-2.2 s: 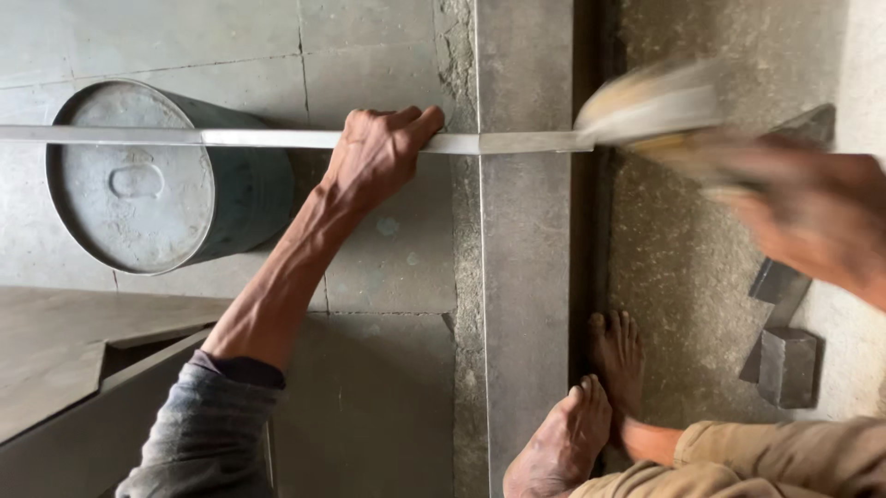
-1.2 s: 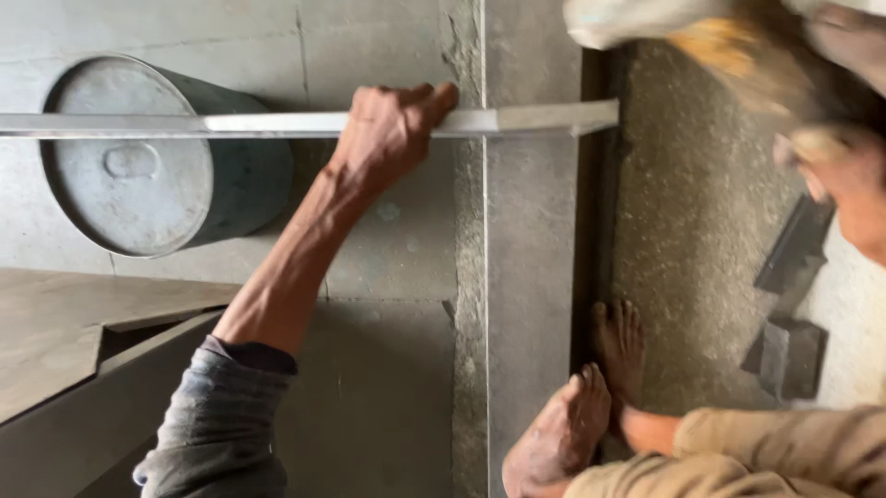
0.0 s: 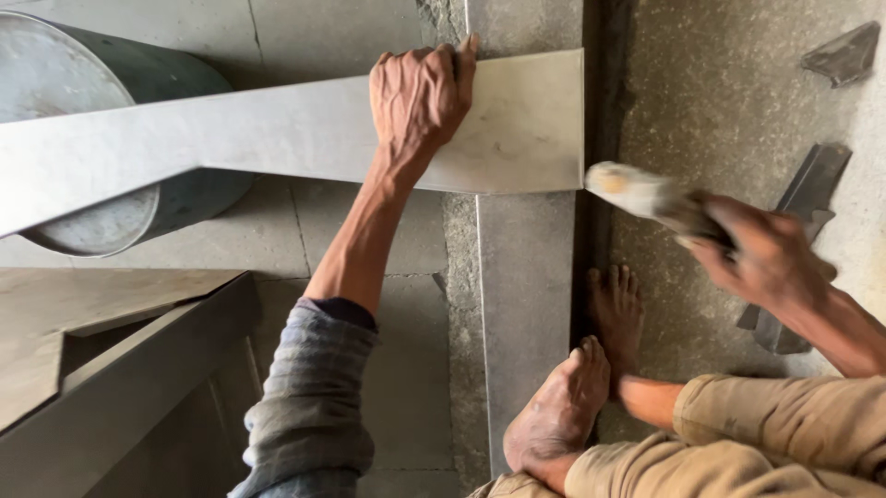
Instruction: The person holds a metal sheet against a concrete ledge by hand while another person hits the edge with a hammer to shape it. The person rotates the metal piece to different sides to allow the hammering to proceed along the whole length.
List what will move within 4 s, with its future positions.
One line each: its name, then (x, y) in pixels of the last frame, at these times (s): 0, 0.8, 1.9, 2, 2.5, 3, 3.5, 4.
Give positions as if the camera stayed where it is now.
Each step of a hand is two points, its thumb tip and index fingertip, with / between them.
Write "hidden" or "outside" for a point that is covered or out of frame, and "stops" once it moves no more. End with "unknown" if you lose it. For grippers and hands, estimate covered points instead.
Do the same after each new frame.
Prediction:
long tapered metal sheet: (228, 131) (211, 148) (173, 114) (174, 112) (135, 113) (155, 127) (143, 113) (163, 125)
steel hammer with wooden handle: (685, 214) (723, 242) outside outside (682, 6) outside (707, 0) (802, 37)
left hand: (466, 50)/(444, 88) (444, 188)/(454, 97) (408, 48)/(412, 67) (398, 47)/(404, 62) (363, 47)/(389, 42) (377, 73)/(392, 74) (369, 48)/(385, 58) (378, 69)/(398, 69)
right hand: (699, 235)/(700, 207) (722, 254)/(717, 267) (761, 135)/(753, 87) (771, 139)/(760, 88) (732, 61)/outside (775, 64)/(751, 1) (762, 61)/(736, 12) (781, 83)/(766, 23)

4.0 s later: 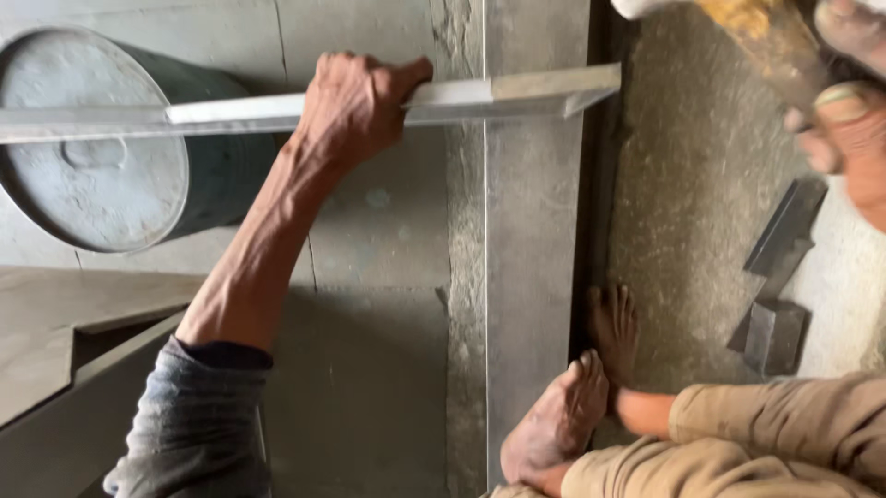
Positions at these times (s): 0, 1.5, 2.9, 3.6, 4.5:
long tapered metal sheet: (201, 116) (190, 116) (259, 148) (225, 168) (237, 155)
steel hammer with wooden handle: (782, 62) (718, 51) (658, 238) (751, 190) hidden
left hand: (400, 75)/(419, 76) (408, 79)/(422, 83) (469, 113)/(451, 103) (403, 101)/(385, 84) (346, 167)/(294, 114)
right hand: (764, 102)/(751, 49) (744, 80)/(715, 39) (676, 265)/(671, 240) (738, 188)/(745, 152) (453, 108)/(415, 58)

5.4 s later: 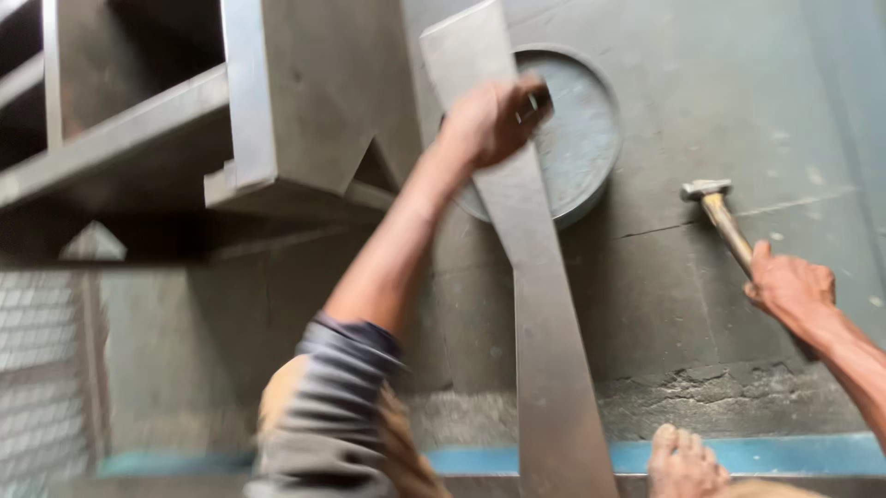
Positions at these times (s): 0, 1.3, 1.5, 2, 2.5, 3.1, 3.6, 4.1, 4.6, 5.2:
long tapered metal sheet: (534, 256) (440, 438) outside outside (372, 492) (448, 475) (453, 488) (454, 492) outside (442, 486)
steel hammer with wooden handle: (741, 249) (731, 243) (729, 245) (720, 252) (711, 259) (711, 259) (711, 259) (711, 259) (718, 238) (686, 295)
left hand: (535, 88)/(533, 75) (476, 484)/(398, 433) outside outside outside outside outside outside outside outside
right hand: (745, 276)/(772, 244) (657, 383)/(650, 349) (684, 489)/(652, 467) outside outside outside outside (560, 369)/(570, 359) (692, 355)/(688, 330) (660, 411)/(655, 383)

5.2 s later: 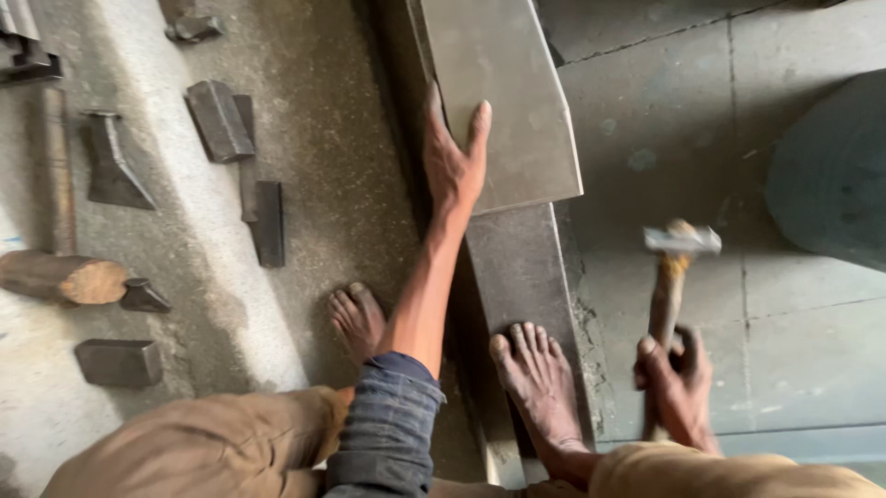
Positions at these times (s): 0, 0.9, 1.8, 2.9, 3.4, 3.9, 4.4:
long tapered metal sheet: (491, 76) (473, 81) (488, 101) (490, 104) (484, 92) (492, 113) (493, 101)
steel hammer with wooden handle: (664, 311) (644, 273) (631, 274) (624, 281) (639, 246) (712, 223) (625, 257)
left hand: (481, 104)/(423, 76) (471, 117)/(412, 88) (481, 128)/(424, 90) (475, 113)/(421, 81) (470, 121)/(423, 85) (477, 141)/(434, 110) (478, 146)/(437, 115)
right hand: (647, 330)/(659, 319) (640, 293)/(652, 278) (629, 294)/(634, 277) (641, 264)/(642, 258) (628, 271)/(630, 256) (649, 248)/(653, 245) (613, 259)/(627, 252)

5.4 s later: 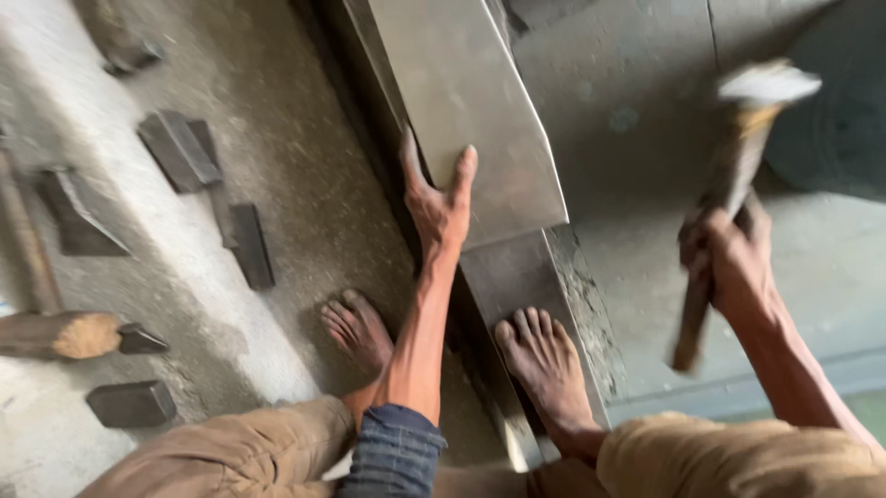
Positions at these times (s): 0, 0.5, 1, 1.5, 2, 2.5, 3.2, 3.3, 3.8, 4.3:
long tapered metal sheet: (457, 97) (458, 84) (463, 102) (457, 87) (463, 99) (467, 103) (457, 96) (470, 90) (472, 99) (434, 43)
steel hammer with wooden handle: (727, 201) (675, 221) (659, 254) (645, 253) (715, 217) (635, 276) (634, 273) (693, 247) (705, 199) (618, 220)
left hand: (467, 148)/(404, 121) (464, 136)/(398, 111) (457, 156)/(410, 130) (456, 148)/(405, 124) (452, 145)/(391, 121) (449, 145)/(406, 118) (471, 139)/(400, 107) (473, 133)/(405, 101) (471, 134)/(402, 100) (455, 142)/(396, 122)
right hand: (666, 240)/(669, 228) (669, 224)/(669, 232) (662, 267)/(665, 254) (643, 281)/(641, 261) (670, 241)/(670, 227) (632, 277)/(635, 265) (638, 254)/(650, 214) (668, 240)/(679, 207) (660, 233)/(705, 185) (592, 226)/(612, 162)

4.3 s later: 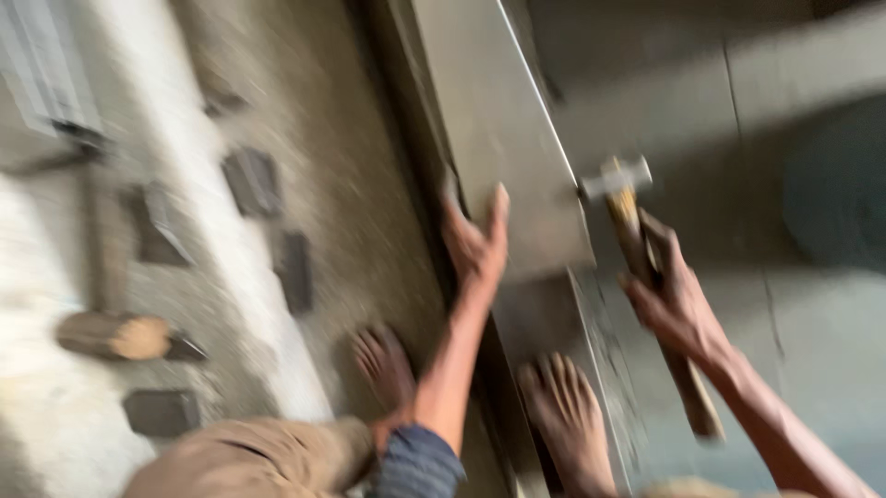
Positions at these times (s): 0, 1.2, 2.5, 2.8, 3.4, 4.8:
long tapered metal sheet: (491, 111) (481, 101) (485, 118) (482, 137) (509, 149) (512, 171)
steel hammer with wooden handle: (648, 277) (683, 275) (672, 303) (658, 338) (707, 285) (647, 336)
right hand: (622, 280)/(643, 223) (649, 272)/(676, 213) (666, 303)/(680, 283) (664, 328)/(675, 307) (676, 310)/(675, 306) (646, 328)/(651, 303)

